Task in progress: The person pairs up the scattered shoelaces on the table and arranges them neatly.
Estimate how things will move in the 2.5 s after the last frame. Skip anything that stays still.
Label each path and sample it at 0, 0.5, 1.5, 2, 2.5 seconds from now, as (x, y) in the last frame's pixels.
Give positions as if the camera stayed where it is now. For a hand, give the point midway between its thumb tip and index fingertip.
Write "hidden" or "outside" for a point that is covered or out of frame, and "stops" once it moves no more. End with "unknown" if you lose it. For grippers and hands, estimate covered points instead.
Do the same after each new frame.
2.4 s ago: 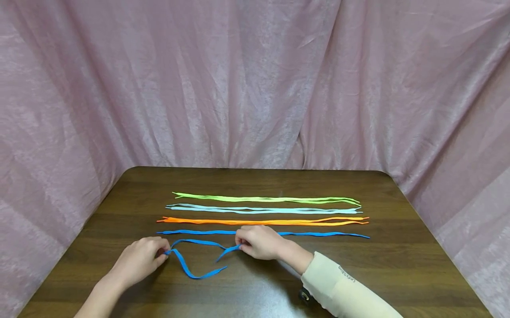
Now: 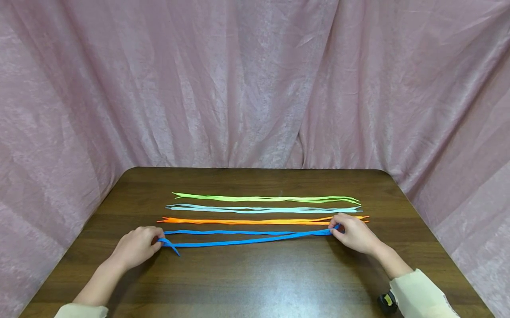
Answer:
blue shoelace: (248, 241) (258, 237) (264, 237) stops
right hand: (327, 229) (346, 229) (359, 233) (363, 237) (363, 235)

